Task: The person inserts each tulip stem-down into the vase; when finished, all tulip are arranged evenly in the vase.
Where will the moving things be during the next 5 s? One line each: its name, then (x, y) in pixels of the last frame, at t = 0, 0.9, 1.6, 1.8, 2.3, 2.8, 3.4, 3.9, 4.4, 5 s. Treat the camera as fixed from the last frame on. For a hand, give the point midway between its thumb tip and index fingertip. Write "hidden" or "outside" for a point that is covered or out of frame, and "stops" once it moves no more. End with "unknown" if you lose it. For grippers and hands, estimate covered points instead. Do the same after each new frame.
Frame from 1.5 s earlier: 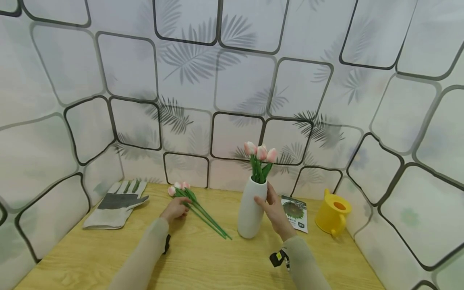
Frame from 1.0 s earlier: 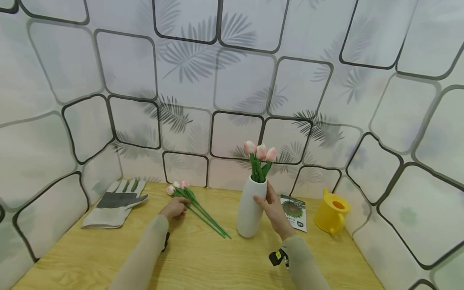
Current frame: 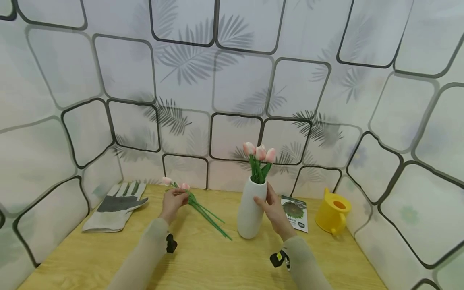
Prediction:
pale pink tulip: (191, 199) (199, 177) (204, 154) (205, 149) (214, 141) (229, 143) (252, 155) (267, 163) (268, 171) (267, 171)
left hand: (188, 191) (196, 168) (200, 146) (204, 142) (218, 138) (234, 146) (254, 163) (261, 176) (262, 179) (257, 179)

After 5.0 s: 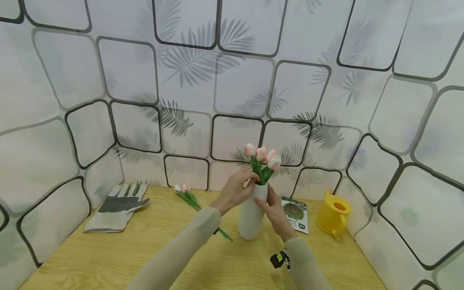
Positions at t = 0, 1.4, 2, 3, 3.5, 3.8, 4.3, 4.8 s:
pale pink tulip: (201, 212) (201, 212) (201, 212) (200, 211) (195, 214) (195, 214) (191, 210) (190, 204)
left hand: (258, 180) (206, 192) (193, 204) (191, 205) (188, 207) (188, 207) (188, 200) (183, 194)

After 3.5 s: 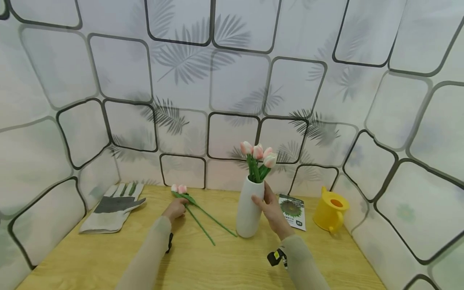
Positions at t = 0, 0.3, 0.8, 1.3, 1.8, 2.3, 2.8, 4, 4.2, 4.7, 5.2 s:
pale pink tulip: (191, 213) (191, 214) (187, 210) (185, 204) (187, 199) (193, 187) (196, 176) (206, 148) (207, 145) (217, 141) (227, 144)
left hand: (185, 207) (185, 206) (184, 199) (180, 193) (183, 186) (190, 176) (194, 165) (202, 138) (204, 135) (218, 133) (230, 140)

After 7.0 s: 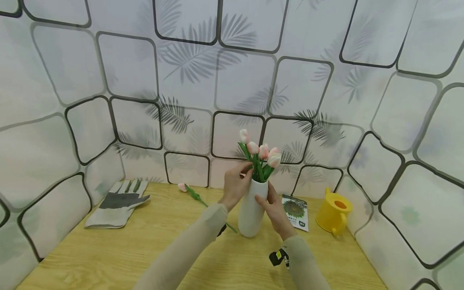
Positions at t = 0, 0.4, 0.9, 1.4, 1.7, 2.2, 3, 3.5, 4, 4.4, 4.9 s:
left hand: (253, 166) (253, 162) (253, 164) (254, 168) (253, 168) (244, 172) (216, 184) (207, 191) (199, 199) (197, 202) (201, 201)

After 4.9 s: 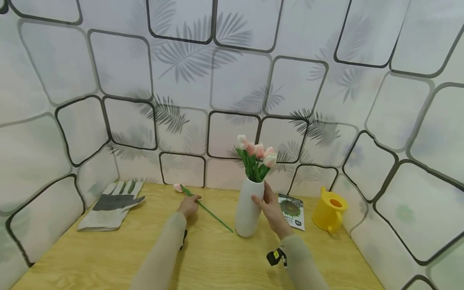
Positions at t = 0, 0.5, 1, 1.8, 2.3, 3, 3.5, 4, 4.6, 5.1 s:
pink and white tulip: (203, 206) (201, 208) (199, 204) (196, 180) (194, 175) (194, 165) (199, 158) (204, 150) (216, 146) (219, 144)
left hand: (197, 201) (195, 202) (196, 193) (194, 171) (191, 167) (190, 157) (195, 150) (205, 143) (222, 145) (225, 144)

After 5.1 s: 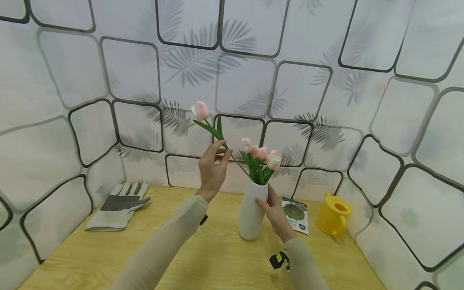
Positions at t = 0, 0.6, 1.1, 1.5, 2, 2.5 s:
pink and white tulip: (225, 144) (239, 155) (246, 159) (252, 164) (255, 169) (256, 172)
left hand: (230, 146) (244, 160) (251, 166) (256, 175) (258, 181) (258, 181)

